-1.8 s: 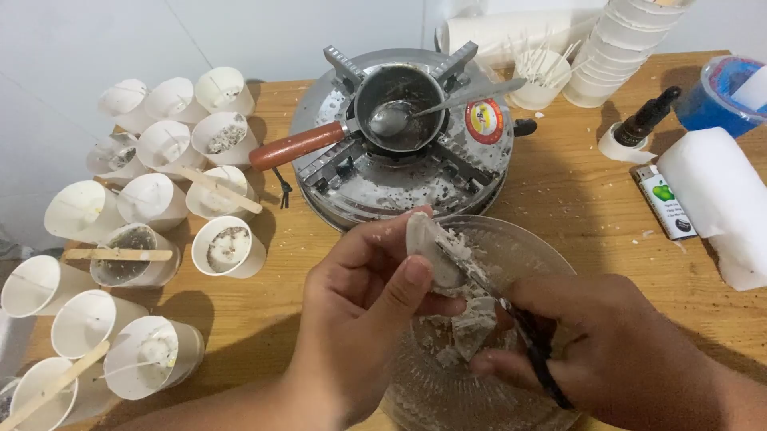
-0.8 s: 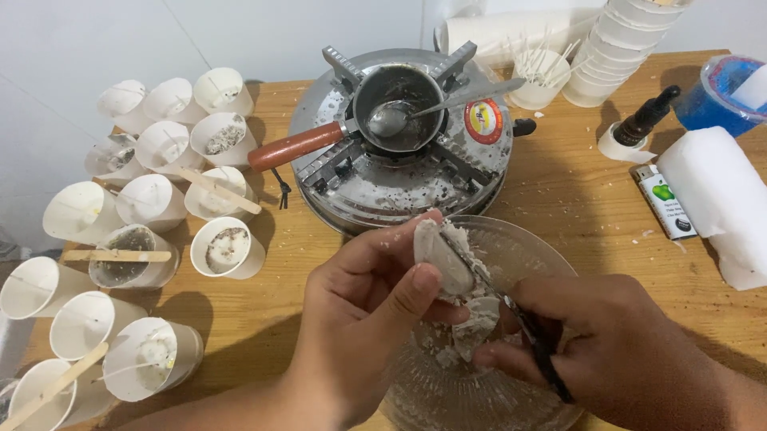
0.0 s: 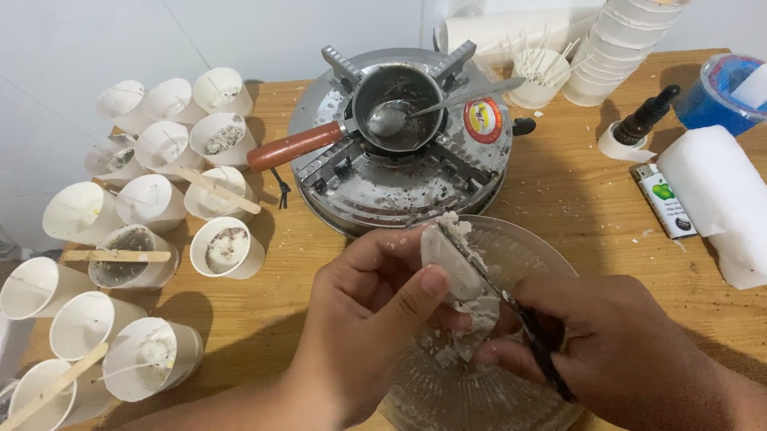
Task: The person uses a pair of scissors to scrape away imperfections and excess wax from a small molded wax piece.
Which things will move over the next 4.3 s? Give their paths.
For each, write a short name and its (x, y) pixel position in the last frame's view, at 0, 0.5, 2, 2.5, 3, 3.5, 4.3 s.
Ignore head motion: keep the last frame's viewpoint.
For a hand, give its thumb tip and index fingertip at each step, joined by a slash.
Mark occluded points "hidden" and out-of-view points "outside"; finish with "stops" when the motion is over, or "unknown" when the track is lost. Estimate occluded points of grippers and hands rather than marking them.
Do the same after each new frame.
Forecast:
small grayish-white wax piece: (448, 261) (444, 261) (439, 273) (441, 282) (430, 283) (426, 282) (413, 249)
left hand: (437, 276)/(438, 252) (435, 273)/(435, 233) (421, 266)/(451, 234) (418, 269)/(450, 241) (400, 255)/(452, 238) (388, 250)/(449, 242) (378, 250)/(426, 199)
right hand: (489, 360)/(532, 344) (487, 362)/(535, 341) (486, 358)/(533, 336) (482, 368)/(519, 329) (480, 370)/(524, 336) (485, 364)/(500, 315) (483, 354)/(502, 309)

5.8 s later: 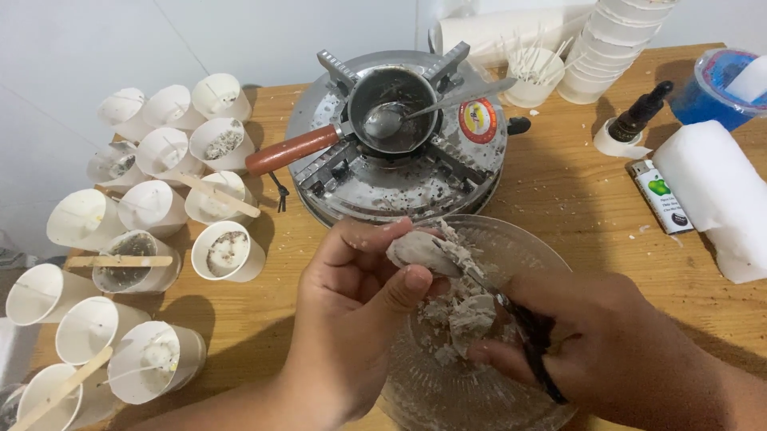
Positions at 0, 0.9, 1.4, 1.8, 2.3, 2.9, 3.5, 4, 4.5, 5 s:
small grayish-white wax piece: (422, 253) (429, 257) (431, 261) (432, 263) (436, 266) (432, 272) (438, 278) (435, 272) (439, 262) (431, 260)
black-handled scissors: (503, 300) (503, 298) (506, 305) (503, 308) (500, 312) (493, 307) (496, 317) (496, 302) stops
left hand: (420, 276)/(401, 241) (429, 284)/(402, 245) (433, 286)/(402, 256) (435, 291)/(400, 262) (437, 288)/(408, 259) (435, 292)/(407, 262) (443, 296)/(423, 270) (439, 293)/(417, 258) (438, 279)/(429, 238) (425, 272)/(410, 253)
right hand: (478, 359)/(530, 335) (480, 362)/(517, 331) (478, 369)/(531, 338) (480, 388)/(532, 348) (477, 392)/(528, 352) (476, 375)/(510, 340) (472, 380)/(513, 344) (477, 361)/(514, 334) (473, 382)/(483, 317) (476, 379)/(485, 318)

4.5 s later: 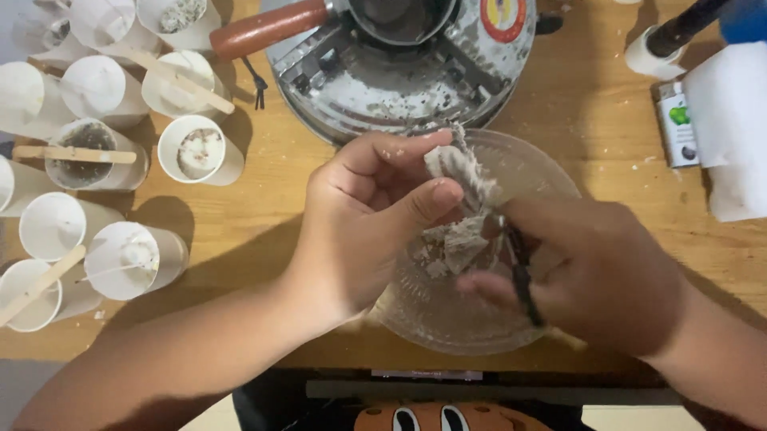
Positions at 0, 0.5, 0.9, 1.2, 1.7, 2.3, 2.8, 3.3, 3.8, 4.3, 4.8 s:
left hand: (450, 193)/(443, 144) (436, 184)/(419, 161) (434, 183)/(425, 146) (440, 181)/(431, 136) (442, 187)/(436, 140) (441, 193)/(416, 158) (438, 185)/(431, 130) (441, 183)/(436, 127) (436, 185)/(432, 143) (440, 190)/(433, 135) (442, 197)/(431, 154)
right hand: (467, 297)/(486, 235) (471, 294)/(488, 236) (477, 282)/(506, 250) (469, 286)/(486, 226) (467, 272)/(488, 223) (468, 287)/(501, 242) (469, 288)/(502, 236) (466, 288)/(483, 224) (471, 283)/(520, 250) (471, 283)/(497, 234) (468, 284)/(480, 223)

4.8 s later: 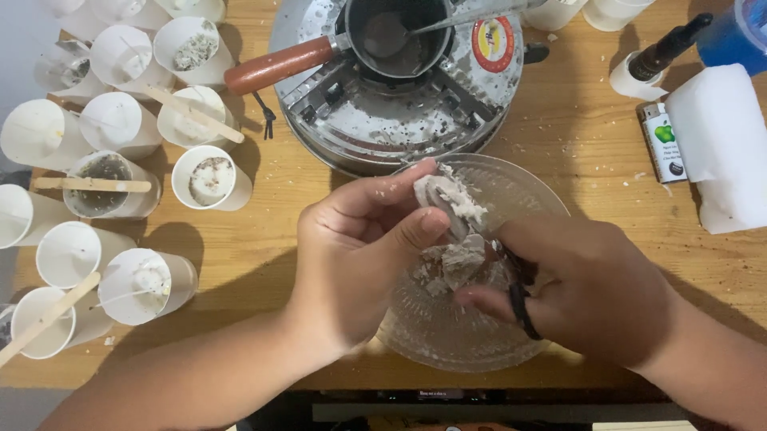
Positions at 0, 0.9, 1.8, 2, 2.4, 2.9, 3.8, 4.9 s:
small grayish-white wax piece: (442, 204) (440, 198) (432, 193) (428, 189) (430, 191) (425, 184) (424, 186) (415, 177)
left hand: (438, 222)/(427, 182) (436, 218)/(416, 177) (428, 208)/(410, 172) (426, 207)/(407, 163) (431, 212)/(411, 165) (413, 196)/(410, 149) (413, 199)/(407, 159) (412, 202)/(391, 166)
right hand: (467, 303)/(476, 244) (467, 301)/(494, 258) (462, 310)/(509, 274) (467, 301)/(498, 263) (462, 300)/(500, 264) (467, 308)/(485, 254) (464, 311)/(499, 270) (461, 310)/(493, 259)

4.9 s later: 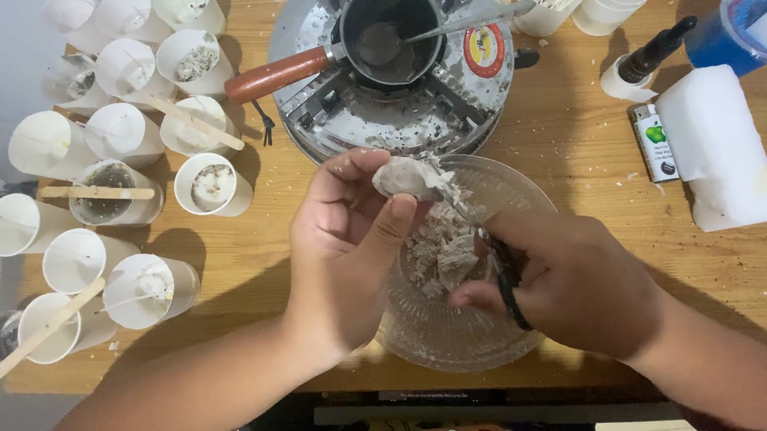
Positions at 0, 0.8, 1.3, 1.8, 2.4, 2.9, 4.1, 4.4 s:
small grayish-white wax piece: (406, 180) (408, 184) (420, 191) (432, 194) (430, 193) (428, 197) (444, 220) (435, 217)
left hand: (404, 203)/(383, 169) (411, 210)/(374, 180) (424, 213)/(390, 186) (427, 211)/(415, 166) (422, 207)/(408, 143) (411, 198)/(417, 163) (430, 210)/(438, 185) (422, 201)/(431, 179)
right hand: (455, 309)/(486, 258) (461, 294)/(493, 263) (456, 299)/(477, 247) (458, 307)/(478, 254) (458, 299)/(457, 213) (462, 293)/(501, 266) (457, 299)/(492, 259) (455, 297)/(461, 225)

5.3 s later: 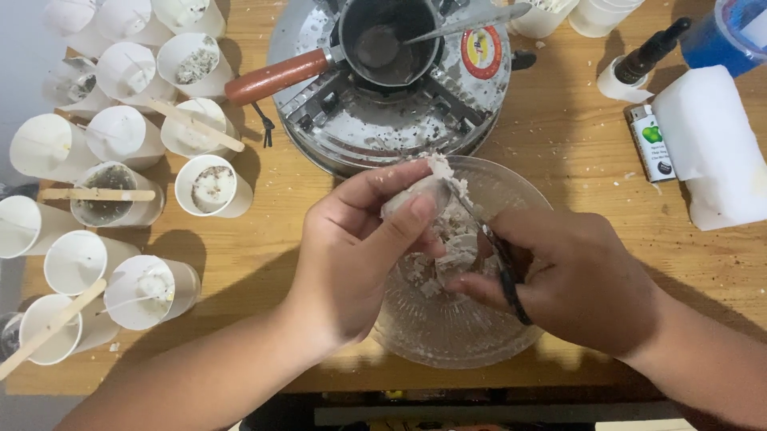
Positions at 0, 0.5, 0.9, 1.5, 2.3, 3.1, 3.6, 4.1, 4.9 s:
small grayish-white wax piece: (415, 198) (412, 196) (414, 194) (412, 186) (414, 187) (408, 182) (412, 183) (409, 182) (421, 191)
left hand: (424, 202)/(426, 171) (423, 207)/(423, 166) (401, 194)/(419, 160) (407, 200)/(418, 154) (398, 196)/(409, 149) (386, 184)/(409, 137) (382, 177)/(387, 154) (375, 171)/(391, 149) (391, 178)/(409, 152)
right hand: (459, 291)/(513, 269) (457, 288)/(462, 212) (453, 297)/(475, 244) (450, 297)/(478, 246) (461, 280)/(507, 261) (457, 290)/(473, 245) (457, 291)/(459, 225) (448, 294)/(492, 261) (456, 291)/(475, 247)

